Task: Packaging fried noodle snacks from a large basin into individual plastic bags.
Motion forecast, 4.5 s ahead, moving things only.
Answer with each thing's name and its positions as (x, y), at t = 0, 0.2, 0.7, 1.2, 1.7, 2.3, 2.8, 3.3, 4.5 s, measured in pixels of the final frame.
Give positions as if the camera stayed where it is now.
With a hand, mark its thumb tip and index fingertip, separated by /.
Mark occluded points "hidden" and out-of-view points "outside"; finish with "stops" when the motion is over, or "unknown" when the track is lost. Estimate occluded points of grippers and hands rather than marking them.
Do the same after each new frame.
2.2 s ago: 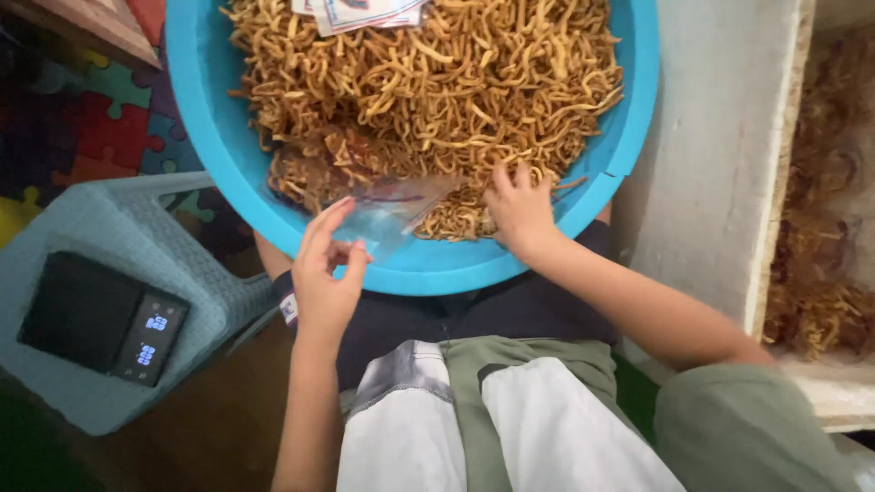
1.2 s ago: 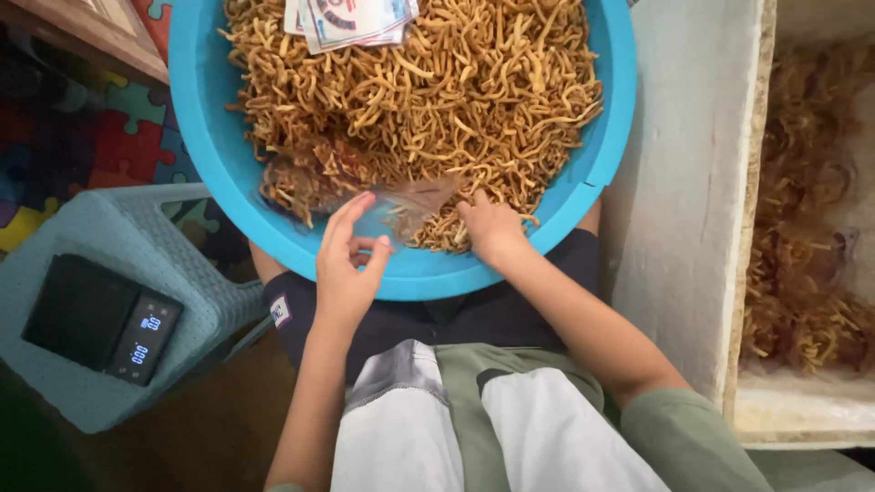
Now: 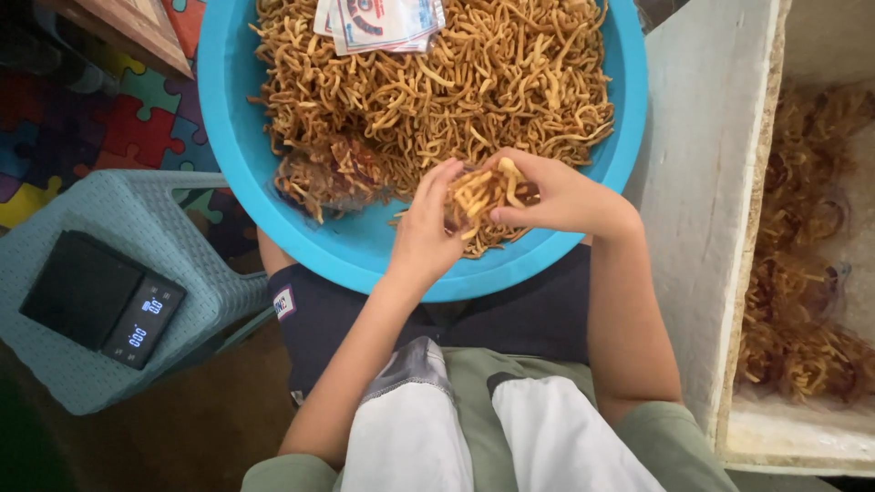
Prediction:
clear plastic snack bag: (462, 208) (467, 208) (437, 206) (404, 220) (416, 221) (442, 223) (415, 221) (428, 220) (437, 219)
handful of fried noodles: hidden hidden hidden hidden (474, 198) (441, 217) hidden hidden hidden
left hand: (466, 224)/(465, 163) (474, 234)/(465, 166) (435, 223)/(429, 163) (396, 235)/(384, 180) (411, 245)/(401, 184) (433, 237)/(434, 182) (396, 229)/(401, 182) (411, 239)/(413, 188) (437, 226)/(440, 177)
right hand: (483, 216)/(478, 178) (476, 209)/(467, 159) (505, 186)/(500, 177) (440, 234)/(447, 227) (486, 224)/(481, 195) (453, 236)/(446, 225) (481, 213)/(478, 205) (470, 214)/(463, 187) (473, 208)/(453, 185)

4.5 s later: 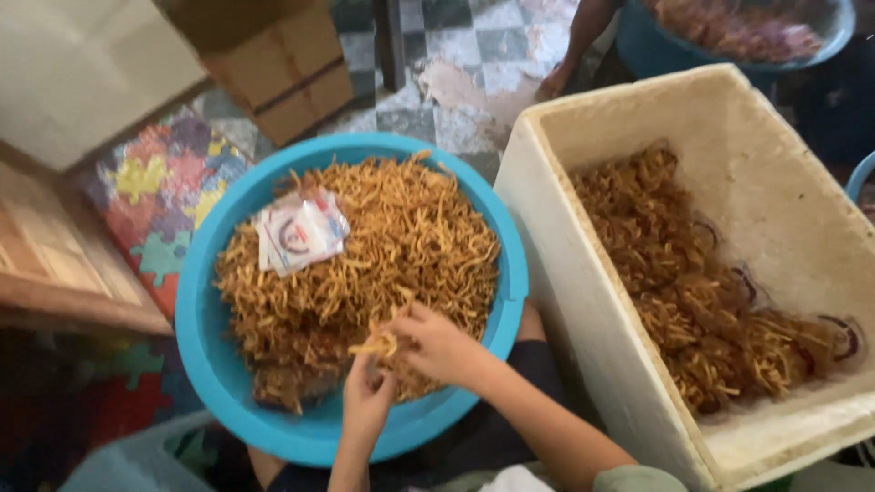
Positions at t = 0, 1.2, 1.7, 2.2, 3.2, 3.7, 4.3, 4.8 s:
clear plastic snack bag: (390, 366) (395, 355) (387, 368) (385, 357) (388, 366) (370, 354) (375, 363) (292, 369)
handful of fried noodles: (379, 342) (385, 333) (414, 318) hidden hidden hidden hidden hidden
left hand: (392, 372)/(381, 332) (386, 383)/(374, 336) (362, 380)/(364, 338) (350, 362)/(362, 326) (379, 376)/(389, 361) (346, 373)/(361, 352) (267, 403)/(254, 389) (279, 399)/(276, 381)
right hand: (403, 346)/(381, 336) (409, 330)/(396, 324) (437, 312)/(426, 307) (405, 362)/(416, 361) (388, 378)/(379, 374) (370, 369)/(408, 373) (374, 372)/(389, 376) (307, 406)/(302, 402)

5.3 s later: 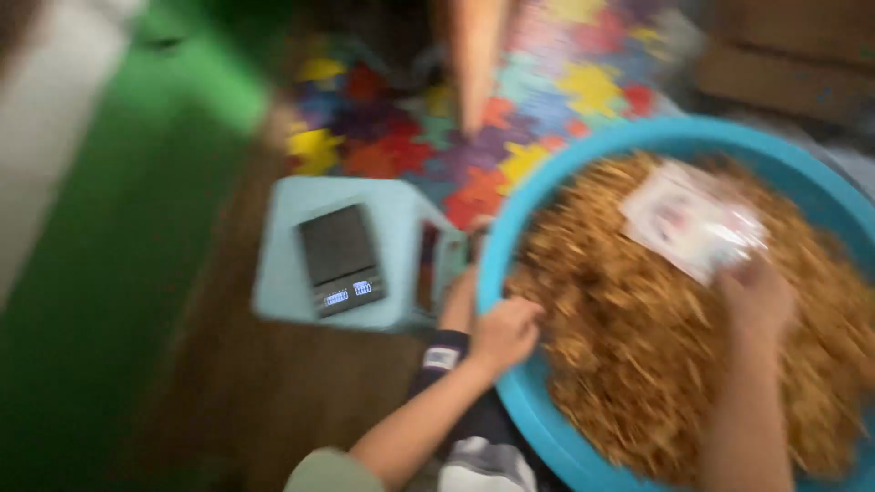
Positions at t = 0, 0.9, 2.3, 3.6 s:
clear plastic snack bag: (711, 230) (758, 277) (660, 447) (592, 381)
left hand: (531, 325)/(542, 315) (531, 322)/(542, 316) (668, 443)/(625, 454) (551, 380)/(595, 347)
right hand: (722, 265)/(735, 279) (784, 281)/(772, 272) (694, 491)/outside (672, 449)/(672, 448)

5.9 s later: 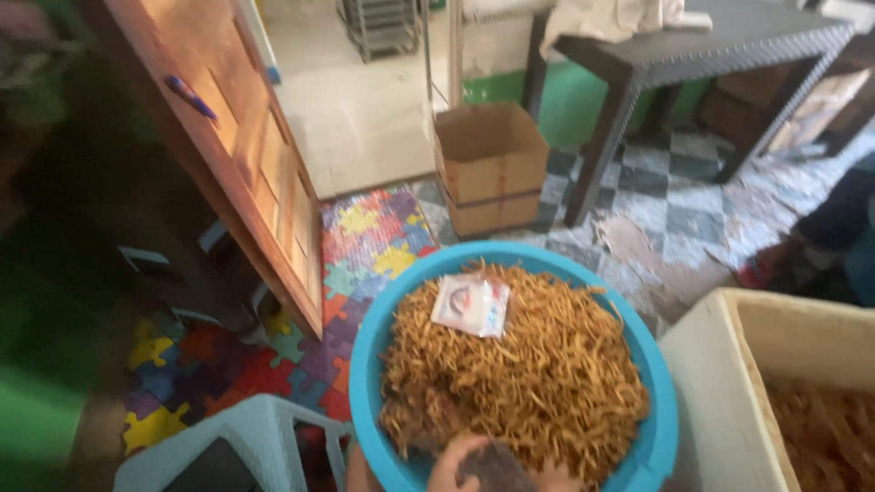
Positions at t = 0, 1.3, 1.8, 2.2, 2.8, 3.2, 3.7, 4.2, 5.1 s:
clear plastic snack bag: (492, 469) (526, 435) (519, 447) (520, 444) (523, 449) (478, 424) (458, 434) (478, 443) (499, 456)
handful of fried noodles: hidden (592, 398) (523, 438) (515, 442) hidden hidden hidden hidden hidden
left hand: (469, 476)/(486, 441) (511, 448)/(523, 409) (536, 462)/(535, 423) (519, 461)/(525, 413) (512, 461)/(525, 419) (463, 443)/(469, 399) (440, 456)/(443, 411) (464, 465)/(469, 417) (483, 474)/(498, 433)
right hand: (521, 461)/(527, 451) (584, 425)/(596, 416) (533, 456)/(516, 419) (549, 431)/(546, 416) (566, 445)/(565, 439) (523, 455)/(518, 435) outside (526, 481)/(522, 454) outside/(533, 480)

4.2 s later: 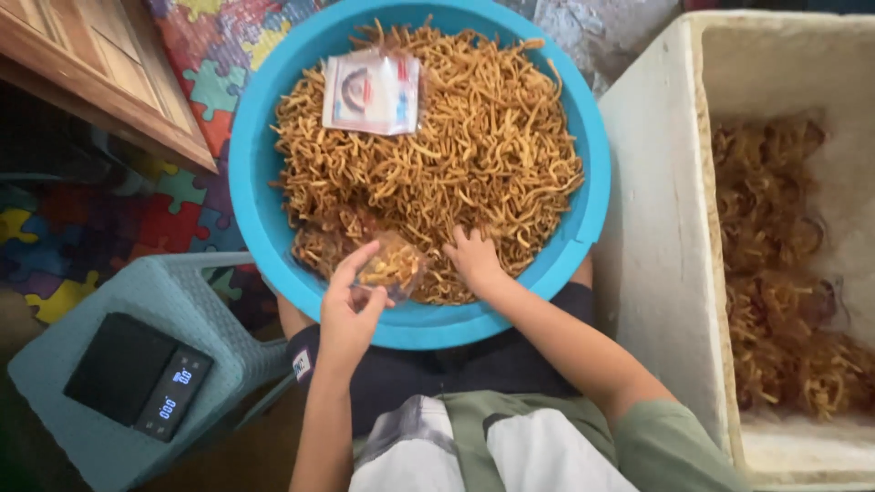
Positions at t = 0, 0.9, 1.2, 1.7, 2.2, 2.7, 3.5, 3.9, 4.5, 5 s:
clear plastic snack bag: (392, 267) (419, 273) (436, 278) (462, 246) (469, 246) (465, 246) (411, 251) (437, 260) (456, 258) (452, 254)
handful of fried noodles: hidden hidden hidden (496, 189) (470, 231) hidden hidden hidden hidden hidden
handful of fried noodles: hidden hidden hidden hidden hidden hidden hidden (484, 249) (463, 243) (458, 237)
left hand: (380, 291)/(376, 242) (404, 293)/(414, 250) (417, 298)/(430, 255) (454, 261)/(462, 213) (470, 262)/(471, 211) (454, 268)/(453, 210) (402, 274)/(395, 220) (427, 278)/(424, 227) (448, 268)/(442, 221) (437, 269)/(436, 222)
right hand: (459, 272)/(453, 249) (466, 280)/(466, 268) (480, 264)/(475, 260) (505, 203)/(503, 182) (480, 235)/(469, 209) (516, 192)/(507, 174) (452, 293)/(447, 283) (485, 260)/(484, 244) (481, 236)/(468, 232) (476, 235)/(463, 225)

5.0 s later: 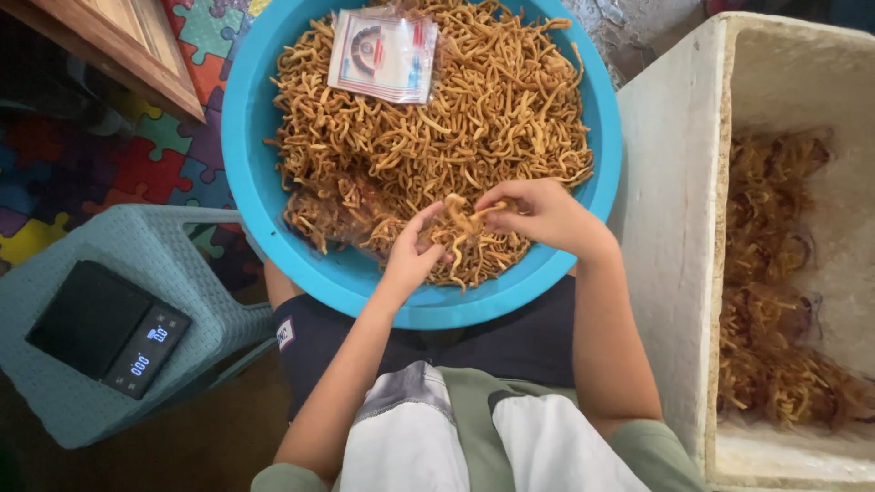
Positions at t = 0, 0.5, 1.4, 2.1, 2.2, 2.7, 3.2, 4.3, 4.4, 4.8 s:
clear plastic snack bag: (455, 235) (447, 239) (446, 247) (452, 237) (453, 237) (458, 238) (443, 229) (456, 253) (457, 261) (455, 262)
handful of fried noodles: (469, 219) (447, 232) hidden hidden hidden hidden hidden hidden hidden hidden
left hand: (439, 248)/(443, 200) (443, 255)/(445, 204) (442, 260)/(453, 216) (435, 251)/(442, 206) (430, 251)/(438, 206) (426, 241)/(449, 204) (374, 231)/(430, 212) (414, 262)/(433, 230) (424, 266)/(443, 227) (435, 263)/(454, 223)
right hand: (487, 219)/(475, 207) (456, 236)/(443, 228) (456, 238)/(462, 240) (463, 265)/(473, 272) (486, 252)/(494, 259) (492, 237)/(473, 214) (490, 220)/(476, 192) (531, 245)/(531, 231) (528, 244)/(530, 229) (526, 252)/(524, 242)

